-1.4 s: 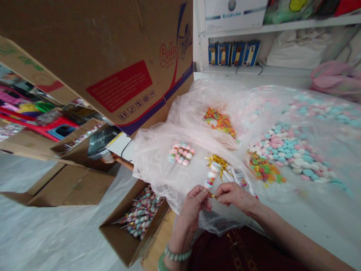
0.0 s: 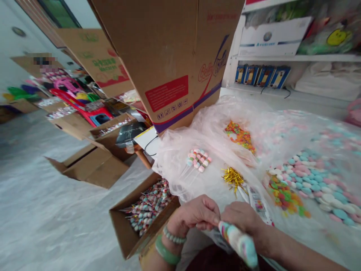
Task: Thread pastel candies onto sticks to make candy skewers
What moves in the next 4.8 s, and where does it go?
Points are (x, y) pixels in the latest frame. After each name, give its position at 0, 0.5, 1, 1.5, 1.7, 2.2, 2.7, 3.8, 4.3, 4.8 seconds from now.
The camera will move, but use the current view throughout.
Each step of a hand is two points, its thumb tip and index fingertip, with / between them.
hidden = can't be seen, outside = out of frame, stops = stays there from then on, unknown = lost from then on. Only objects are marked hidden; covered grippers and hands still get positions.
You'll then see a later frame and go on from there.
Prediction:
wrapped pastel candy skewer: (237, 241) (220, 201) (188, 215) (139, 200) hidden hidden hidden hidden hidden hidden
pastel marshmallow skewer: hidden hidden hidden (205, 160) (205, 160) (205, 162) (207, 165) hidden hidden (211, 197)
gold twist tie: hidden (202, 189) (195, 215) hidden hidden hidden hidden hidden hidden hidden
left hand: (222, 224)/(217, 226) (200, 187)/(206, 191) (190, 219)/(192, 216) (145, 191)/(143, 189) (179, 178)/(179, 177) (185, 174)/(186, 177) (207, 189)/(206, 188) (199, 154)/(199, 155) unknown
right hand: (224, 230)/(227, 233) (206, 190)/(204, 201) (194, 214)/(197, 218) (192, 172)/(191, 175) (191, 171)/(190, 173) (191, 175)/(190, 176) (206, 178)/(208, 184) unknown

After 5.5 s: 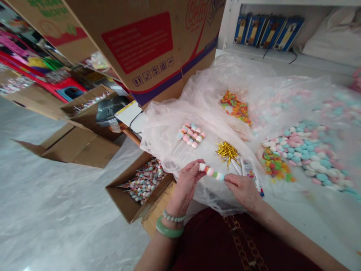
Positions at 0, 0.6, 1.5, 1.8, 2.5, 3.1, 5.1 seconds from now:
pastel marshmallow skewer: (212, 172) (213, 178) (269, 165) (266, 164) (258, 164) (251, 152) outside
dark brown cloth: hidden outside outside outside outside outside (341, 225)
left hand: (201, 163)/(204, 162) (210, 168)/(209, 169) (250, 174)/(240, 176) (243, 172)/(236, 178) (242, 174)/(237, 180) (248, 167)/(244, 163) (327, 237)/(333, 217)
right hand: (226, 182)/(225, 188) (223, 183)/(223, 189) (274, 179)/(279, 185) (272, 178)/(278, 185) (265, 180)/(272, 187) (249, 171)/(253, 169) outside/(356, 224)

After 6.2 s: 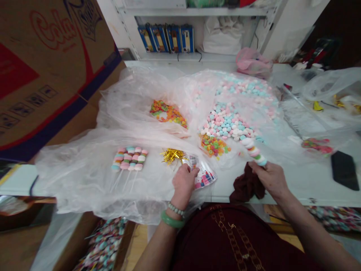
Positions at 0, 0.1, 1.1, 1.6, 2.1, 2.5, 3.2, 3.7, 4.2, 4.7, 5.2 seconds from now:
pastel marshmallow skewer: (255, 153) (221, 157) (150, 162) (153, 156) (152, 157) (152, 178) (158, 176) stops
clear printed candy wrapper: (199, 173) (197, 173) (163, 182) (154, 180) (153, 179) (150, 183) (152, 179) (152, 176) stops
dark brown cloth: (247, 186) (252, 177) stops
left hand: (196, 169)/(191, 173) (192, 169)/(189, 176) (169, 179)/(169, 181) (149, 169)/(150, 170) (137, 172)/(138, 173) (120, 182)/(121, 181) (134, 175)/(137, 173) (141, 172)/(140, 172) (143, 171)/(146, 171) (141, 171)/(144, 174) (145, 171)/(146, 171)
right hand: (249, 163)/(255, 172) (227, 171)/(236, 179) (159, 172)/(161, 177) (162, 170)/(157, 171) (163, 168)/(170, 174) (166, 184)/(178, 188) (172, 182)/(181, 190) (174, 182)/(179, 188) (169, 185)/(168, 194) (174, 180)/(177, 183) (170, 182)/(175, 184)

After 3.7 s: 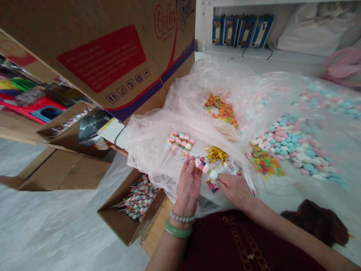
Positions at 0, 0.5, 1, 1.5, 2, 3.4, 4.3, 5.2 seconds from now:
pastel marshmallow skewer: (206, 169) (207, 168) (207, 169) (207, 169) (208, 169) (205, 169) (203, 166) (197, 165)
left hand: (194, 159)/(193, 157) (197, 158)/(198, 159) (195, 158)/(195, 161) (197, 159)/(196, 159) (199, 159)/(200, 160) (197, 160)/(198, 159) (202, 161)/(202, 161) (194, 161)/(194, 160)
right hand: (218, 180)/(219, 187) (216, 181)/(211, 189) (220, 178)/(222, 183) (217, 179)/(220, 183) (218, 179)/(220, 183) (216, 180)/(218, 183) (213, 180)/(215, 182) (214, 181)/(214, 185)

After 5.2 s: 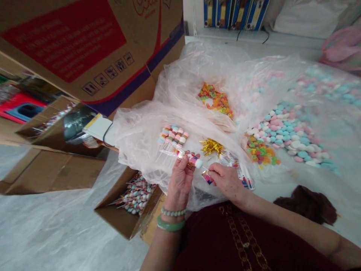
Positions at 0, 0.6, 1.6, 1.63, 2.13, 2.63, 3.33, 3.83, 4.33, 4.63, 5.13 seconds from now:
pastel marshmallow skewer: (191, 159) (188, 157) (190, 163) (190, 164) (200, 165) (216, 158) (178, 152) (186, 146) (198, 150) (195, 152) (203, 152)
clear printed candy wrapper: (193, 160) (192, 161) (193, 165) (193, 166) (203, 169) (213, 165) (178, 156) (187, 150) (197, 154) (195, 155) (203, 154)
gold twist tie: hidden hidden hidden hidden hidden hidden hidden (195, 159) (203, 170) (204, 169) (201, 167)
left hand: (187, 156)/(188, 154) (194, 157)/(193, 158) (206, 162)/(210, 164) (206, 163)/(211, 165) (213, 179)/(216, 181) (208, 175)/(210, 179) (183, 165)/(185, 170) (192, 162)/(193, 165) (199, 164)/(198, 169) (197, 163)/(197, 168) (203, 167)/(201, 171)
right hand: (209, 174)/(209, 179) (206, 172)/(207, 174) (208, 178)/(204, 178) (208, 177)/(205, 179) (215, 176)/(214, 173) (212, 161)/(211, 160) (205, 135)/(205, 136) (204, 159)/(200, 161) (206, 173)/(202, 168) (210, 170)/(207, 172) (205, 168)/(198, 169)

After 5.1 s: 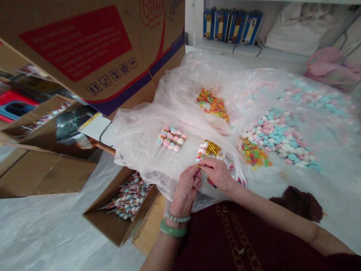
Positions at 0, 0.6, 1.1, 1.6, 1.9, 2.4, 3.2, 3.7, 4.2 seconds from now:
pastel marshmallow skewer: (201, 152) (205, 151) (204, 151) (205, 150) (203, 153) (229, 217) (193, 194) (153, 206) hidden
clear printed candy wrapper: (201, 154) (205, 154) (204, 153) (205, 153) (202, 155) (229, 217) (193, 194) (156, 205) hidden
gold twist tie: (199, 166) (202, 164) (199, 164) (196, 164) (194, 164) (209, 195) (182, 200) (166, 203) hidden
left hand: (201, 166)/(198, 171) (205, 165)/(204, 169) (202, 164)/(202, 171) (200, 165)/(200, 173) (200, 164)/(200, 172) (209, 197)/(201, 199) (189, 177)/(205, 187) (154, 211)/(154, 205) unknown
right hand: (203, 167)/(196, 168) (205, 166)/(200, 168) (203, 167)/(199, 169) (203, 168)/(197, 164) (202, 168)/(201, 164) (213, 195)/(212, 198) (200, 175)/(203, 179) (188, 200)/(196, 206) (219, 179)/(220, 181)

